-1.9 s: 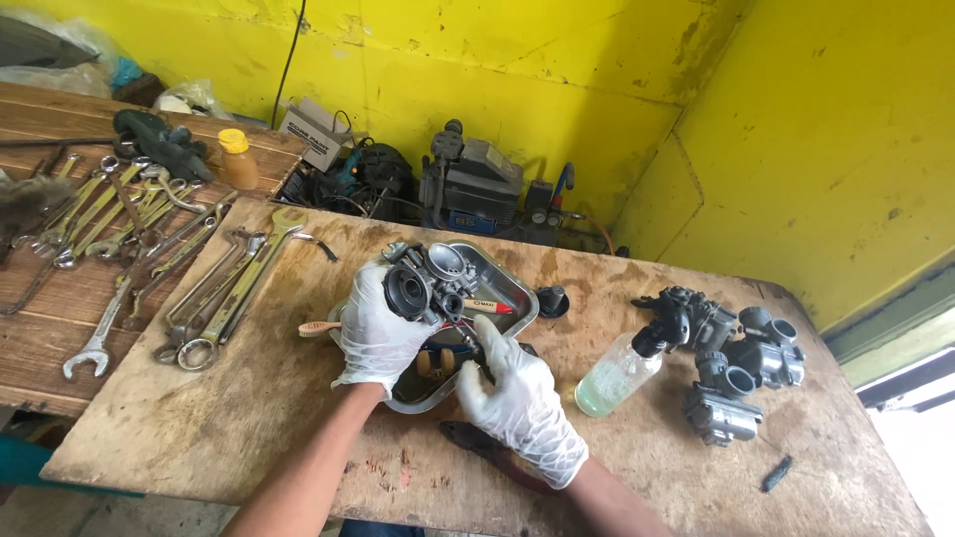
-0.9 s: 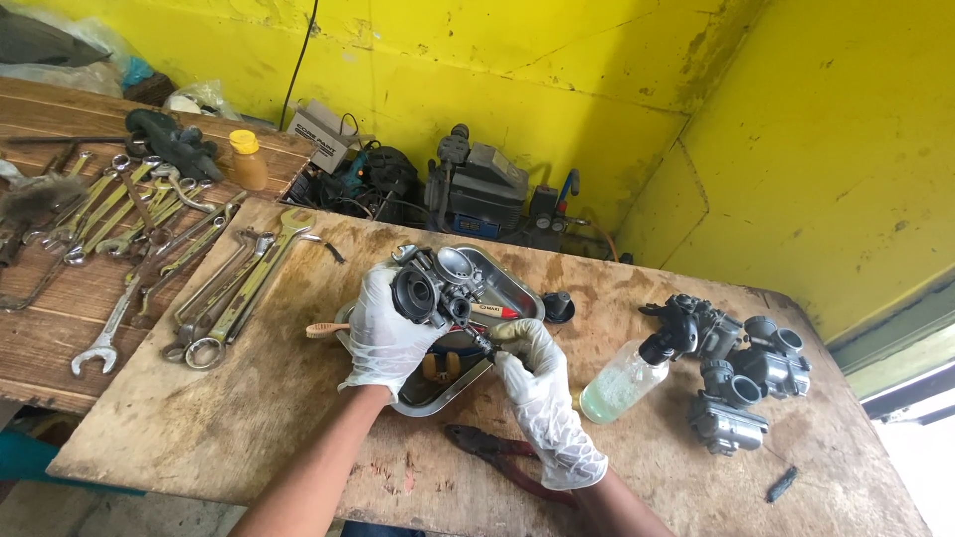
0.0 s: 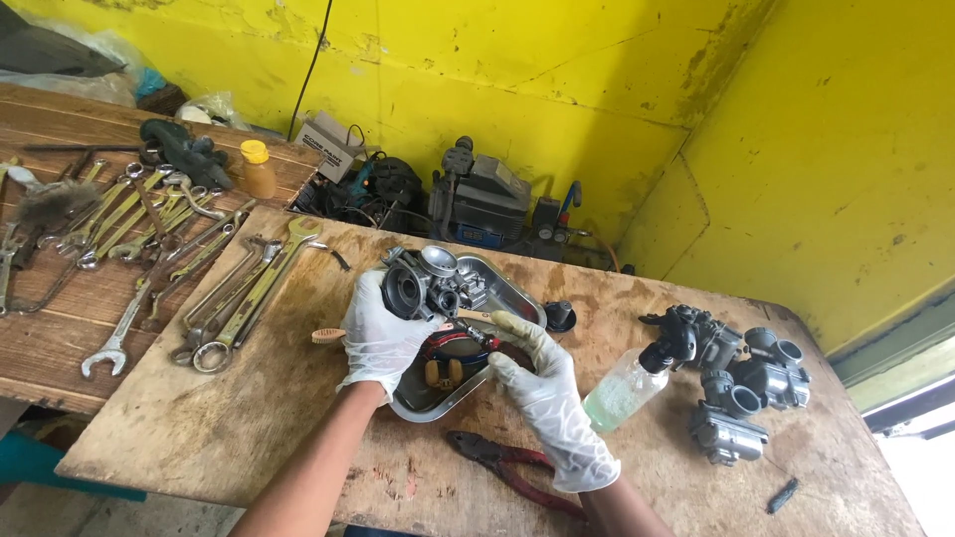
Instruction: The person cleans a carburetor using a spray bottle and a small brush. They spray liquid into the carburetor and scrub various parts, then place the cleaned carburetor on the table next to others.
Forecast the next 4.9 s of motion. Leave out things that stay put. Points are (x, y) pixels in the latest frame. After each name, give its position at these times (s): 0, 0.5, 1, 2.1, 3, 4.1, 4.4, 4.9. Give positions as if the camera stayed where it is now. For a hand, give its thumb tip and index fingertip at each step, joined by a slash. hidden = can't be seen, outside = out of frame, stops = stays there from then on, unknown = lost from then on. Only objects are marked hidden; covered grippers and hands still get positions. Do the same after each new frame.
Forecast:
carburetor with black round intake: (424, 283) (430, 289) (430, 287) (431, 282) (433, 284) (446, 293) stops
dark-handled screwdriver: (504, 351) (500, 362) (505, 361) (499, 348) (508, 354) (509, 342) (509, 330) (512, 356)
left hand: (448, 315)/(398, 282) (452, 316)/(402, 281) (453, 318)/(401, 276) (449, 305)/(411, 285) (450, 305)/(416, 286) (456, 312)/(428, 292) stops
right hand: (492, 352)/(494, 318) (487, 359)/(482, 330) (494, 358)/(482, 331) (493, 358)/(489, 320) (490, 359)/(510, 313) (511, 354)/(524, 323) (521, 353)/(517, 319) (512, 360)/(533, 308)

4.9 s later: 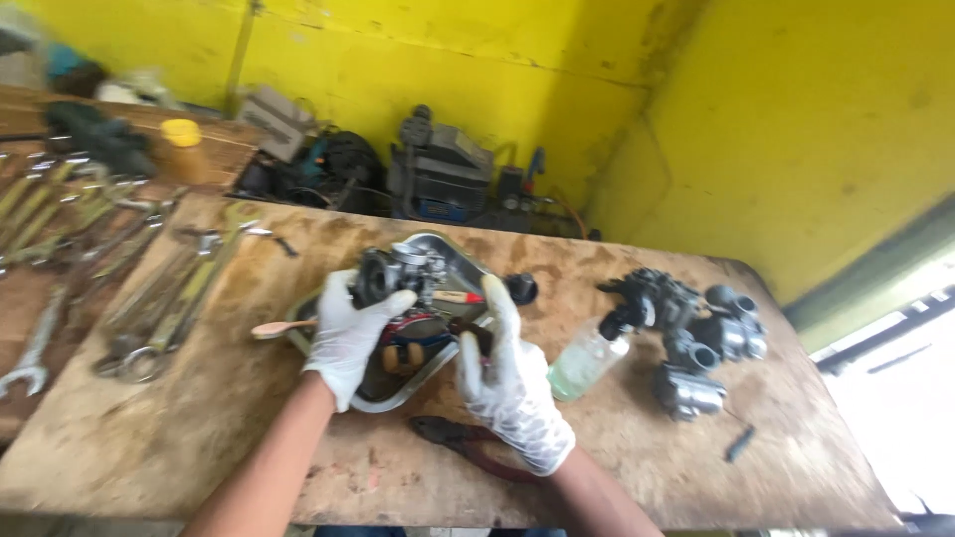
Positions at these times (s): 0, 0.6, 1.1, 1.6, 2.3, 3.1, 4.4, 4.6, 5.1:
dark-handled screwdriver: (472, 334) (482, 328) (483, 333) (484, 330) (481, 333) (473, 344) (455, 343) stops
right hand: (472, 338)/(490, 282) (469, 334)/(474, 299) (476, 340)/(483, 300) (462, 334)/(475, 307) (463, 330)/(478, 291) (452, 341)/(464, 301) (424, 384)/(444, 347) (590, 381)/(579, 374) (704, 323)/(748, 284)

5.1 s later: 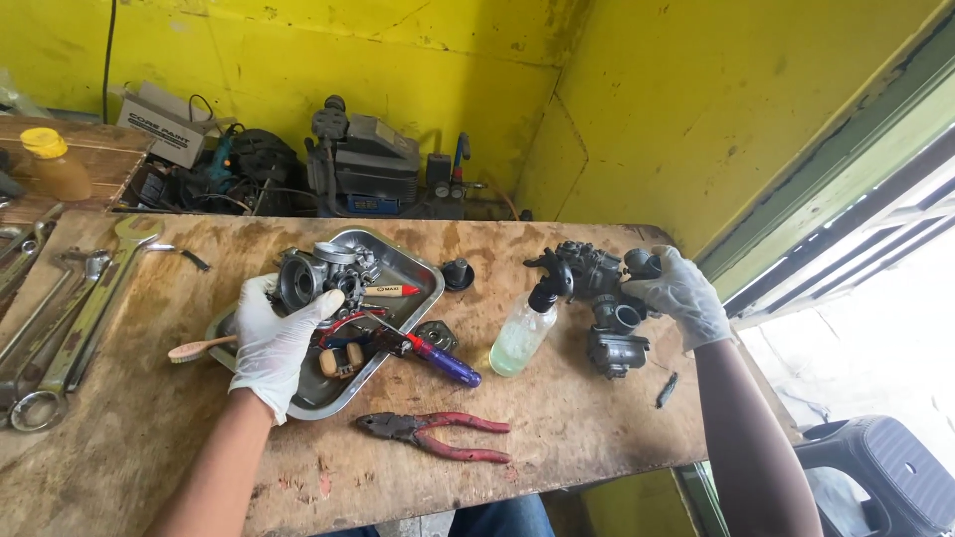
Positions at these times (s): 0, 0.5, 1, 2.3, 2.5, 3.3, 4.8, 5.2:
blue and red screwdriver: (445, 362) (445, 362) (445, 362) (445, 362) (445, 362) (426, 341) (404, 374) (404, 380)
silver carburetor: (648, 279) (670, 283) (527, 200) (432, 230) stops
right hand: (621, 290)/(655, 250) (641, 289)/(669, 257) (535, 239)/(532, 178) (469, 215)/(449, 155) (537, 149)/(531, 107) (419, 349)/(420, 326) (395, 359)/(401, 343) (368, 360)/(348, 342)

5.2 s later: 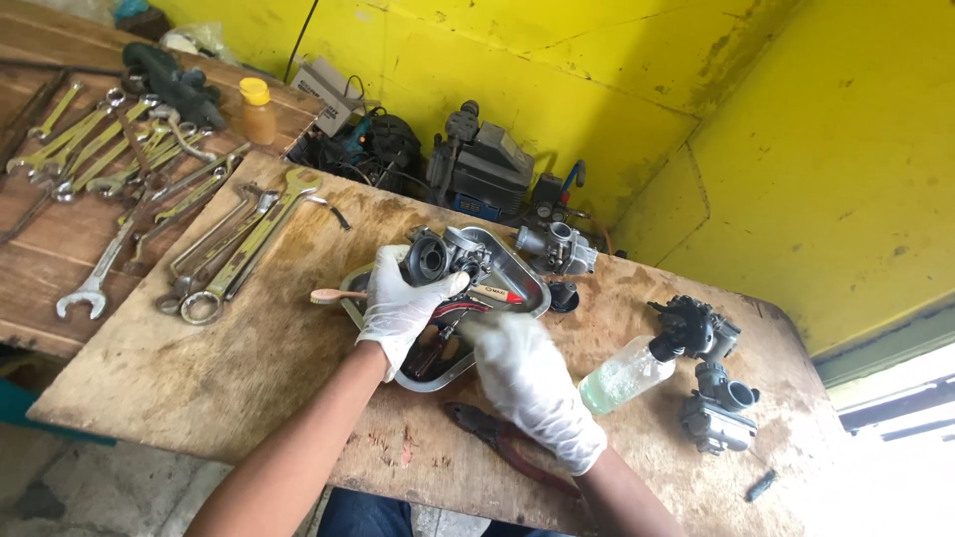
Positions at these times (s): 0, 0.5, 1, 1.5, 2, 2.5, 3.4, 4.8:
dark-handled screwdriver: (427, 355) (426, 341) (458, 340) (538, 327) (534, 329) (534, 333) (519, 340) (537, 357)
blue and red screwdriver: (524, 382) (537, 391) (555, 404) stops
left hand: (474, 276)/(426, 258) (471, 278)/(425, 260) (468, 273)/(422, 257) (468, 276)/(421, 262) (471, 278)/(425, 265) (476, 282)/(426, 261) (481, 294)/(428, 262) (476, 283)/(427, 264)
right hand: (473, 352)/(461, 330) (446, 345)/(425, 337) (461, 334)/(454, 311) (521, 335)/(554, 319) (517, 337)/(551, 322) (517, 333)/(531, 317) (504, 336)/(509, 321) (522, 335)/(520, 331)

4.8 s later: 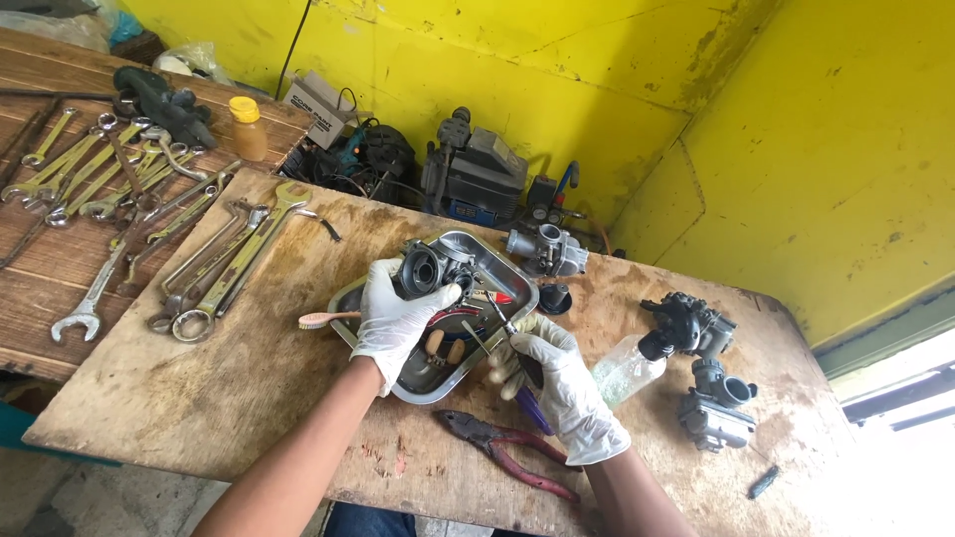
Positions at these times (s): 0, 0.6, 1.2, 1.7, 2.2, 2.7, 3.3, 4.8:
dark-handled screwdriver: (527, 361) (521, 369) (503, 348) (504, 349) (519, 365) (509, 351) (503, 356) (504, 330)
left hand: (464, 289)/(416, 273) (465, 290)/(417, 273) (470, 294)/(422, 274) (471, 297)/(422, 274) (478, 304)/(424, 275) (478, 305)/(426, 273) (471, 300)/(419, 268) (452, 273)/(421, 266)
right hand: (512, 339)/(509, 336) (513, 356)/(498, 341) (490, 349)/(487, 333) (492, 349)/(486, 338) (505, 338)/(496, 335) (487, 345)/(495, 333) (482, 351)/(494, 337) (510, 338)/(511, 327)

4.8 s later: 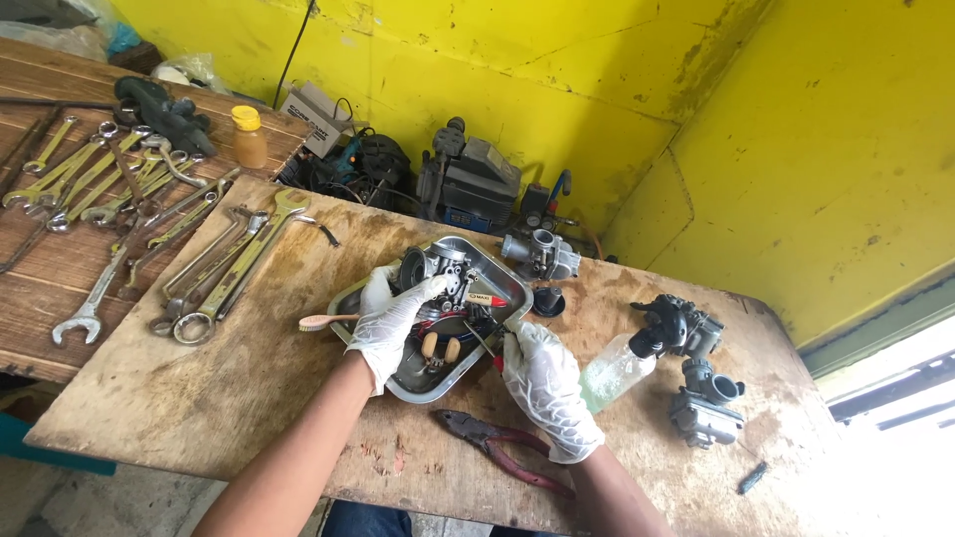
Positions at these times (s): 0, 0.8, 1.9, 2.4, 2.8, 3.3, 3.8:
dark-handled screwdriver: (500, 334) (525, 357) (510, 340) (500, 348) (500, 346) (507, 339) (508, 340)
left hand: (449, 278)/(419, 271) (452, 284)/(422, 275) (459, 291)/(418, 276) (460, 290)/(421, 279) (471, 297)/(429, 281) (469, 302)/(428, 284) (470, 306)/(431, 287)
right hand: (505, 342)/(506, 331) (611, 352)/(634, 307) (486, 348)/(502, 334) (483, 363)/(497, 345) (483, 358)/(490, 337) (487, 349)/(498, 333) (487, 347)/(500, 333)

